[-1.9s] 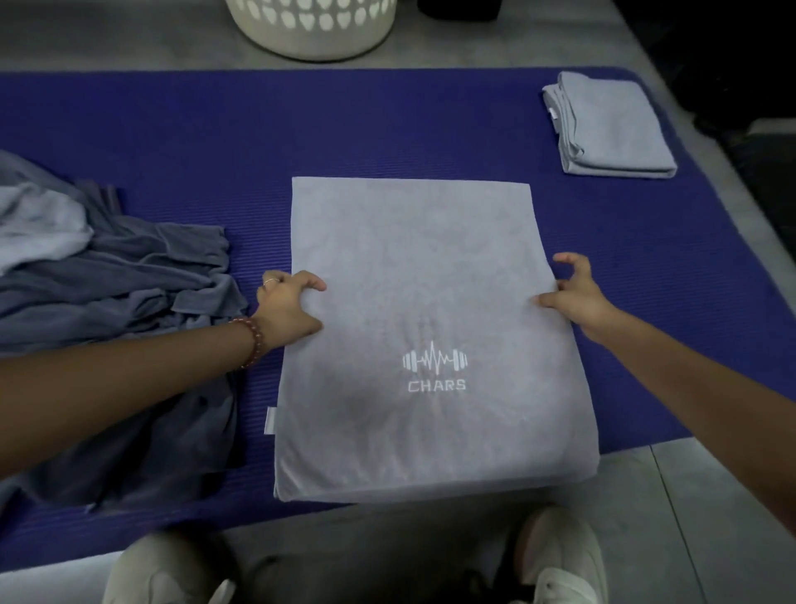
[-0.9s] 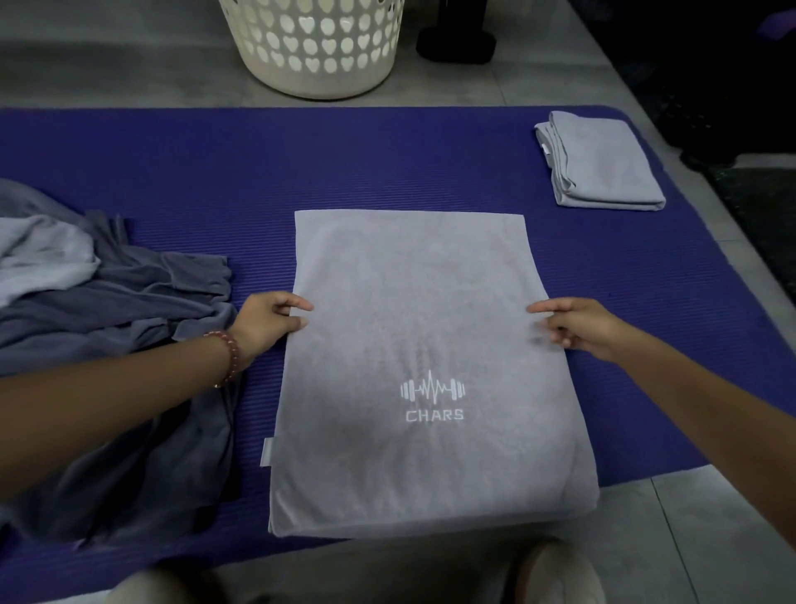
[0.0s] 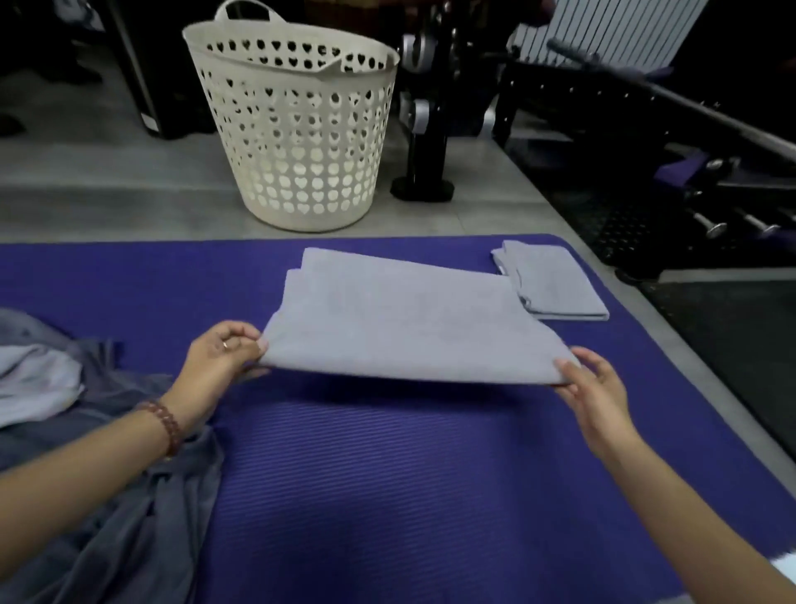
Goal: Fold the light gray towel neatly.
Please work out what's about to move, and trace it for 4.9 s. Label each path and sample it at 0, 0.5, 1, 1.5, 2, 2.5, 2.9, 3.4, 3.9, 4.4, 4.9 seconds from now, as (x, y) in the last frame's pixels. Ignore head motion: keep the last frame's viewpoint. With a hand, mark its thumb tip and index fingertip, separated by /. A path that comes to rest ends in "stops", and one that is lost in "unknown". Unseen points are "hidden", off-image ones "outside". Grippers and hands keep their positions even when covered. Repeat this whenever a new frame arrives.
light gray towel with logo: (410, 324) (401, 410) (404, 457) (405, 451) (409, 428) (405, 425) (401, 429) (409, 454) (413, 479) (355, 479) (327, 480)
left hand: (264, 343)/(258, 339) (273, 457)/(265, 442) (262, 469)/(250, 451) (314, 423)/(303, 399) (312, 357)/(303, 368) (302, 360)/(288, 367) (284, 452)/(265, 439) (286, 496)/(293, 486) (287, 549)/(305, 498) (290, 439)/(309, 451) (299, 488)/(294, 439)
right hand: (560, 359)/(569, 348) (522, 453)/(532, 447) (528, 470)/(543, 469) (501, 422)/(501, 414) (509, 371)/(512, 382) (505, 362)/(512, 368) (532, 451)/(548, 441) (548, 460)/(542, 451) (529, 496)/(561, 484) (389, 424)/(398, 382) (366, 531)/(377, 454)

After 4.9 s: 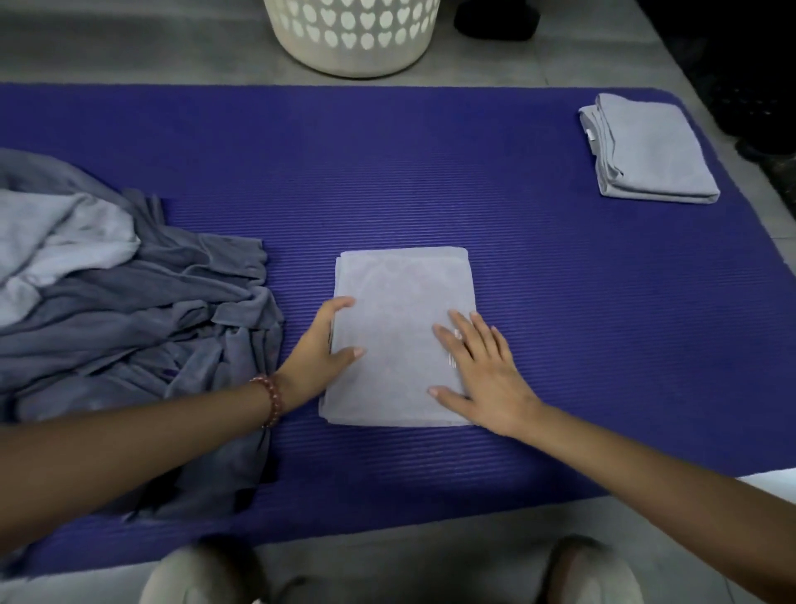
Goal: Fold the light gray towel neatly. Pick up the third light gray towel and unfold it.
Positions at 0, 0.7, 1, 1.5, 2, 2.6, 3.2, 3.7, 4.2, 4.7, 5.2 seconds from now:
light gray towel with logo: (400, 336) (407, 338) (405, 337) (415, 333) (673, 125) (692, 125) (681, 129) stops
light gray towel with logo: (56, 239) (56, 239) (56, 239) (56, 239) (56, 239) (56, 239) (56, 239) (56, 239) outside outside (344, 314)
left hand: (360, 346)/(353, 300) (368, 362)/(367, 315) (363, 358)/(354, 303) (381, 344)/(389, 296) (635, 134)/(632, 58) (638, 155)/(652, 127) (630, 186)/(625, 165) (380, 179)/(392, 181) (79, 315)/(59, 261) (2, 284)/outside (446, 175)/(445, 100)
right hand: (428, 388)/(437, 322) (471, 430)/(435, 388) (456, 370)/(452, 320) (458, 365)/(450, 308) (715, 151)/(723, 101) (720, 165)/(730, 157) (685, 180)/(687, 162) (455, 148)/(439, 161) (208, 276)/(195, 284) (254, 308)/(235, 307) (423, 166)/(437, 130)

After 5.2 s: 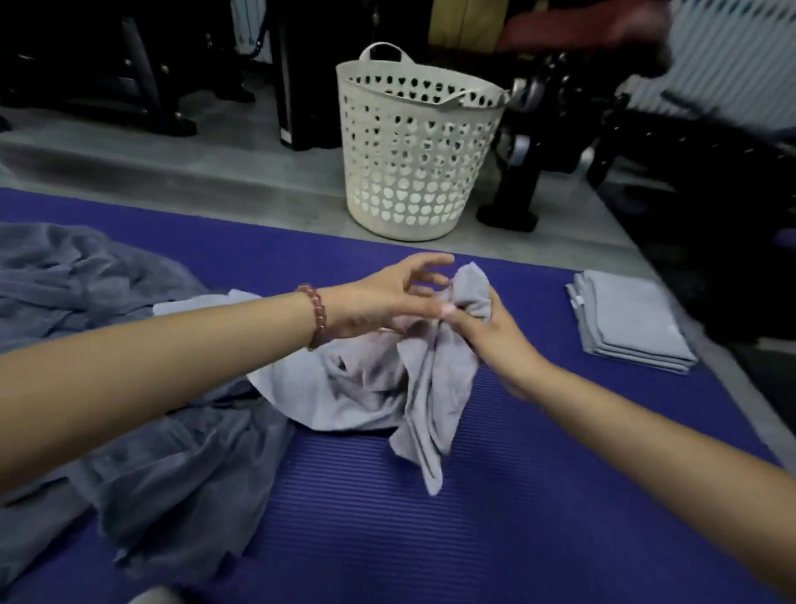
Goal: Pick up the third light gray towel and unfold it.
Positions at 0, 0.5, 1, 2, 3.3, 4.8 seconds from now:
light gray towel with logo: (373, 374) (444, 362) (469, 406) (491, 303) (447, 374) (438, 409)
left hand: (448, 312)/(454, 270) (403, 313)/(422, 316) (433, 401)/(413, 419) (413, 283)/(428, 258) (380, 396)/(354, 390) (285, 482)/(312, 466)
right hand: (435, 305)/(449, 286) (604, 343)/(597, 350) (590, 349)/(590, 334) (530, 355)/(524, 312) (562, 513)/(531, 484) (579, 497)/(548, 474)

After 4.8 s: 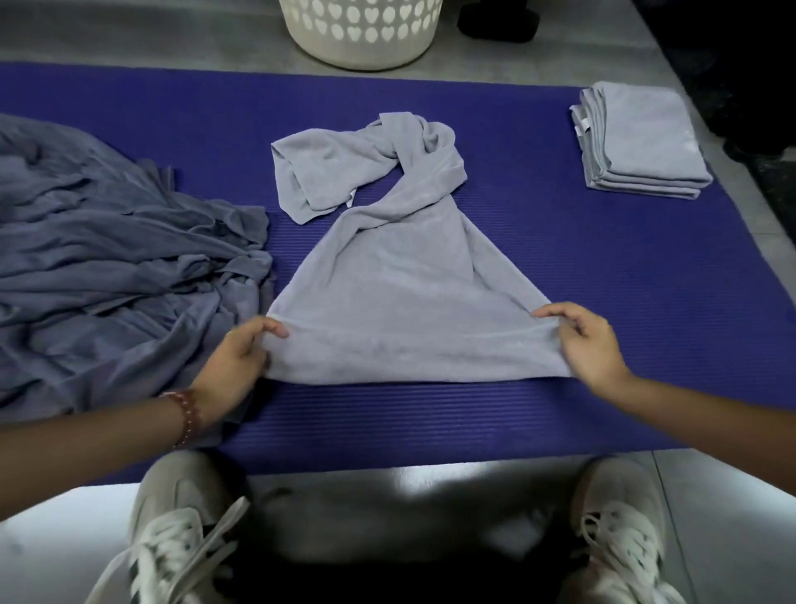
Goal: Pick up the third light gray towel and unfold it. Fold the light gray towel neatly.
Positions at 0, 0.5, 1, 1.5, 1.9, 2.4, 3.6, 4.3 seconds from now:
light gray towel with logo: (404, 255) (404, 264) (407, 262) (415, 262) (405, 282) (404, 268) (408, 269) (408, 255)
left hand: (262, 357)/(286, 339) (302, 367)/(308, 350) (331, 313)/(337, 289) (397, 197)/(408, 201) (306, 248)/(307, 260) (384, 132)/(394, 144) (393, 164)/(400, 119) (348, 115)/(365, 126)
right hand: (566, 331)/(536, 314) (509, 360)/(499, 338) (487, 289)/(499, 271) (511, 203)/(502, 206) (540, 278)/(543, 287) (441, 161)/(437, 131) (461, 81)/(448, 87) (494, 146)/(485, 144)

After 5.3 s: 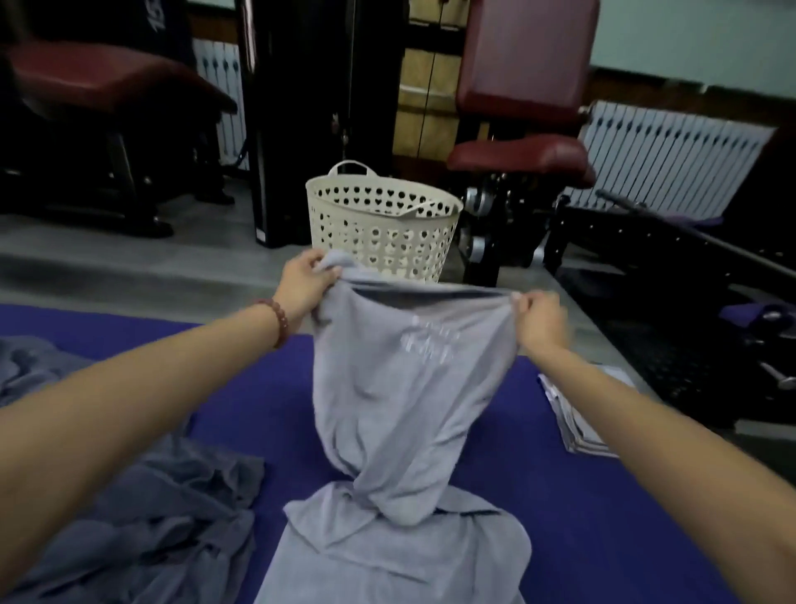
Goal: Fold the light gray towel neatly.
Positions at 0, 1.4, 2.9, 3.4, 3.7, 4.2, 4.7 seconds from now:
light gray towel with logo: (400, 448) (403, 451) (407, 546) (407, 561) (402, 573) (398, 573) (412, 501)
left hand: (337, 271)/(339, 266) (428, 242)/(436, 245) (321, 537)/(346, 529) (273, 603)/(282, 601) outside outside (288, 454)/(305, 446)
right hand: (520, 292)/(520, 308) (454, 321)/(447, 322) (546, 544)/(542, 560) outside outside outside (534, 494)/(527, 496)

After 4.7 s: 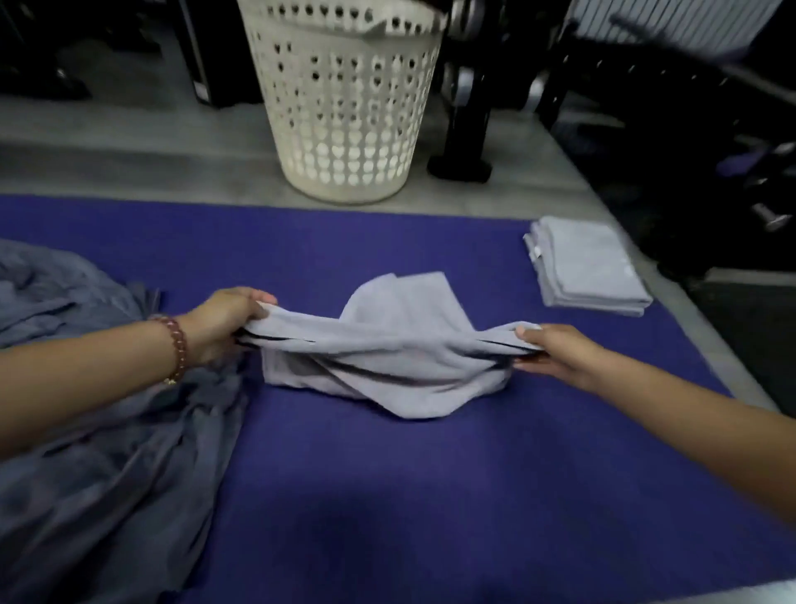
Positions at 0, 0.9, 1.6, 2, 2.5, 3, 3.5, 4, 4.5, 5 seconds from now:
light gray towel with logo: (398, 346) (409, 328) (409, 374) (412, 372) (408, 376) (407, 373) (410, 374) (415, 364) (412, 376) (414, 374)
left hand: (265, 312)/(282, 303) (275, 381)/(283, 366) (329, 514)/(338, 444) (348, 467)/(352, 461) (353, 437)/(354, 434) (314, 458)/(333, 431) (315, 411)/(319, 385) (271, 350)/(276, 349) (285, 506)/(312, 485) (288, 473)/(305, 465)
right hand: (518, 333)/(510, 336) (538, 396)/(551, 399) (495, 481)/(476, 440) (474, 471)/(479, 464) (462, 439)/(443, 425) (479, 420)/(484, 428) (499, 396)/(473, 341) (580, 347)/(582, 338) (559, 468)/(554, 472) (566, 439)/(557, 431)

